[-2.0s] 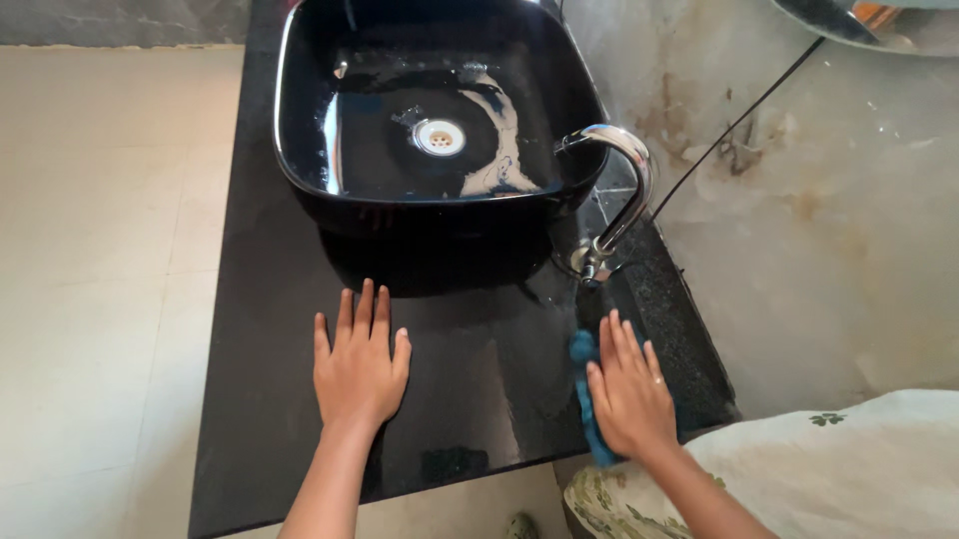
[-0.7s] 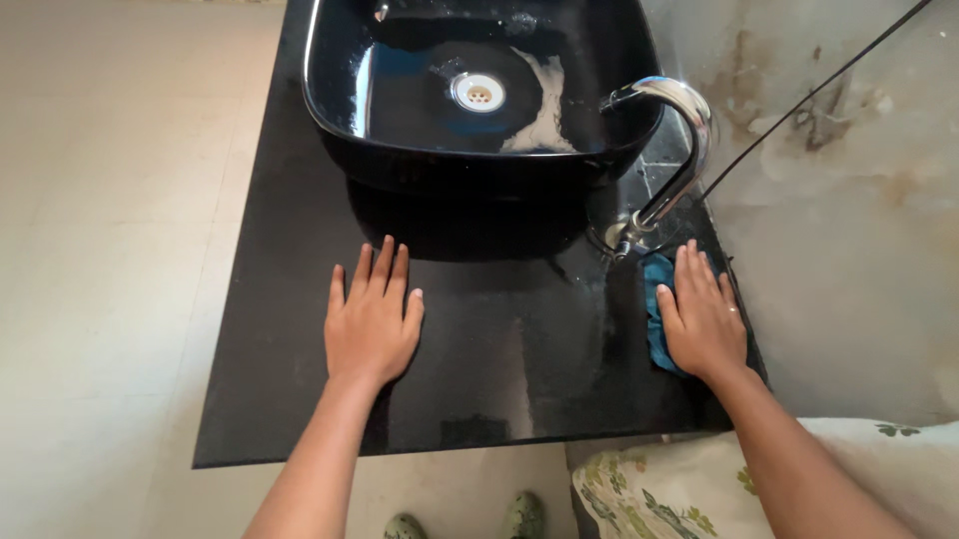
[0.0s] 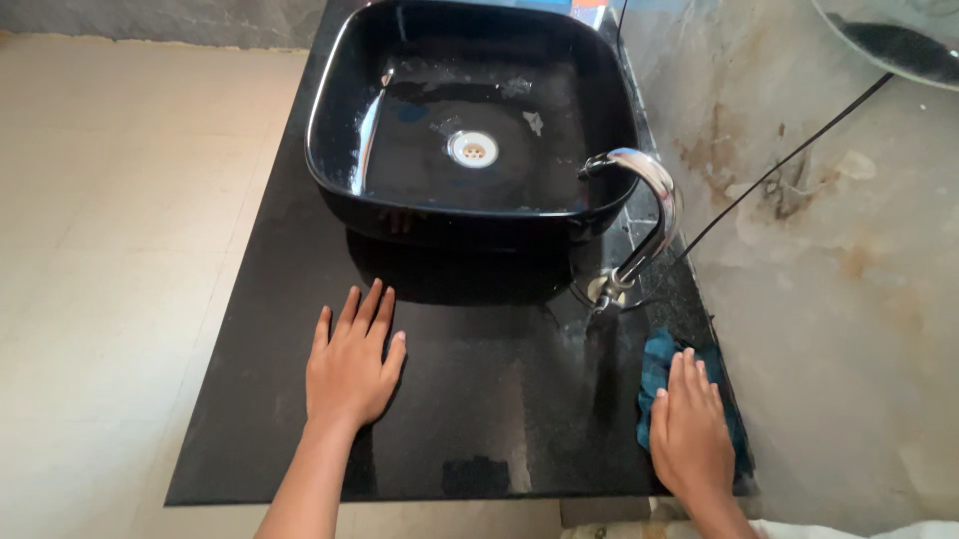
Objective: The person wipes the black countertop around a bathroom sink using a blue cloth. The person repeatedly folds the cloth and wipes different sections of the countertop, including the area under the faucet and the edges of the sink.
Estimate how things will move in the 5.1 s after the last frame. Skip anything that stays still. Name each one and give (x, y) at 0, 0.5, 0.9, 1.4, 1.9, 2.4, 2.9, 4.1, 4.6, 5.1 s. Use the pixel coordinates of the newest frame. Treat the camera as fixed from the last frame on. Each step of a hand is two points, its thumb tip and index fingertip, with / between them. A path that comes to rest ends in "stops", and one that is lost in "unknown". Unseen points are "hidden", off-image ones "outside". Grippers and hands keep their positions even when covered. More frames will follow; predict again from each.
blue cloth: (683, 389) (675, 302) (670, 303) (646, 261) (668, 319) (628, 399) (554, 301) (543, 317) (442, 378) (542, 334)
left hand: (399, 337)/(386, 288) (415, 329)/(401, 283) (541, 309)/(519, 260) (545, 310)/(526, 258) (539, 318)/(526, 265) (491, 357)/(483, 303) (435, 340)/(421, 287) (393, 344)/(374, 284) (389, 341)/(381, 287) (389, 343)/(383, 290)
right hand: (662, 393)/(683, 355) (648, 297)/(663, 256) (643, 298)/(654, 261) (630, 257)/(631, 226) (648, 324)/(659, 285) (595, 427)/(614, 374) (513, 304)/(550, 267) (515, 329)/(538, 287) (409, 407)/(427, 350) (513, 341)/(539, 297)

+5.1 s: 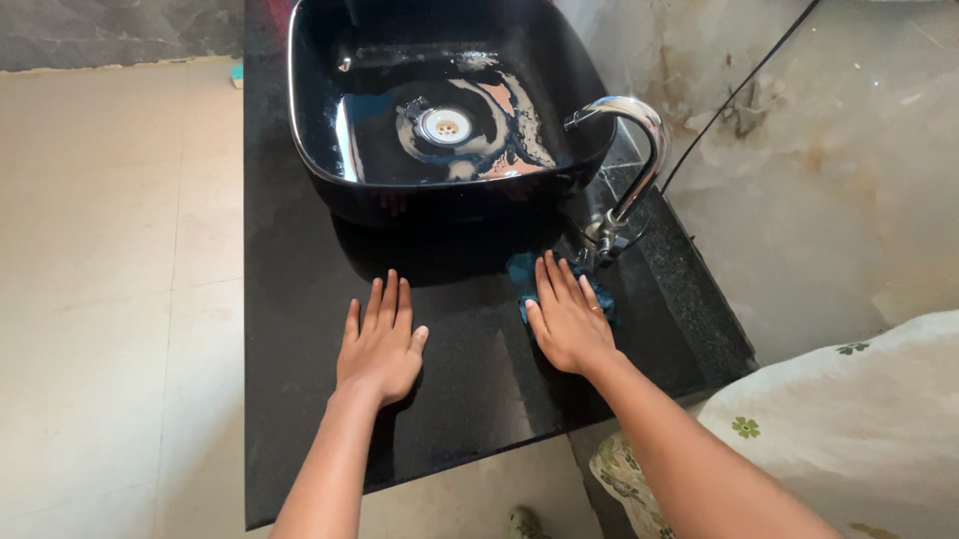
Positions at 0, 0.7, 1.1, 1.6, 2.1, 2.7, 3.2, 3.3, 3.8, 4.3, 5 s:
blue cloth: (556, 290) (534, 314) (693, 301) (507, 381) (679, 345) (472, 394) (412, 338) (399, 322) (357, 283) (358, 276) (354, 326)
left hand: (422, 326)/(402, 280) (426, 330)/(412, 284) (427, 330)/(413, 284) (429, 345)/(414, 299) (428, 347)/(413, 307) (392, 376)/(365, 333) (347, 356)/(323, 313) (337, 345)/(314, 302) (288, 311)/(284, 264) (288, 314)/(293, 276) (325, 289)/(318, 293)
right hand: (532, 302)/(545, 258) (519, 344)/(516, 299) (666, 312)/(678, 273) (497, 425)/(490, 367) (641, 356)/(665, 317) (436, 454)/(431, 390) (375, 384)/(374, 328) (357, 366)/(358, 312) (319, 315)/(325, 267) (318, 311)/(326, 264) (369, 324)/(364, 297)

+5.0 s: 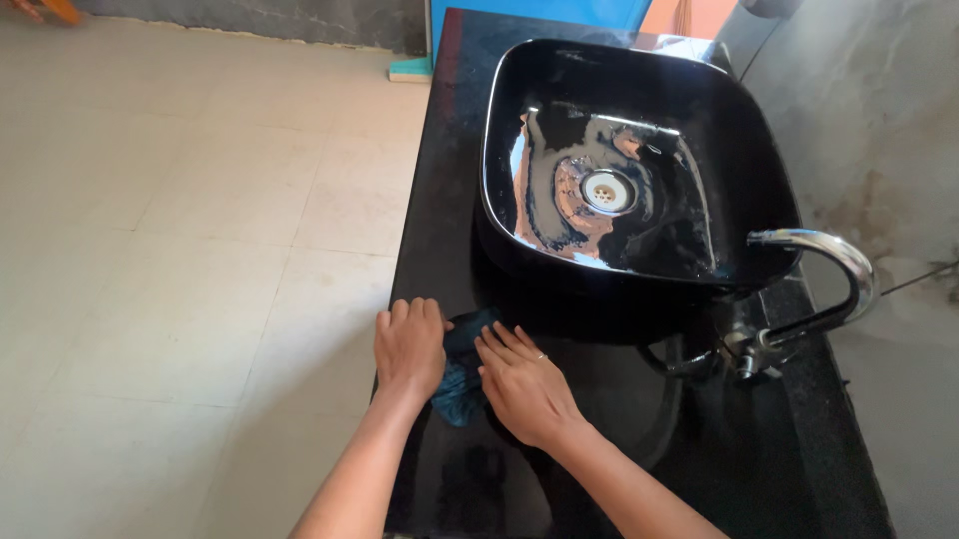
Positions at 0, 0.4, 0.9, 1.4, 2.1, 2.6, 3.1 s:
blue cloth: (462, 367) (443, 350) (422, 305) (435, 285) (422, 248) (422, 207) (428, 163)
left hand: (441, 321)/(434, 323) (426, 288)/(426, 283) (450, 326)/(456, 297) (478, 303)/(462, 258) (458, 284)/(448, 236) (460, 230)/(448, 187) (463, 190)/(454, 154)
right hand: (480, 372)/(478, 341) (469, 374)/(470, 324) (472, 352)/(468, 305) (465, 362)/(498, 306) (450, 351)/(484, 296) stops

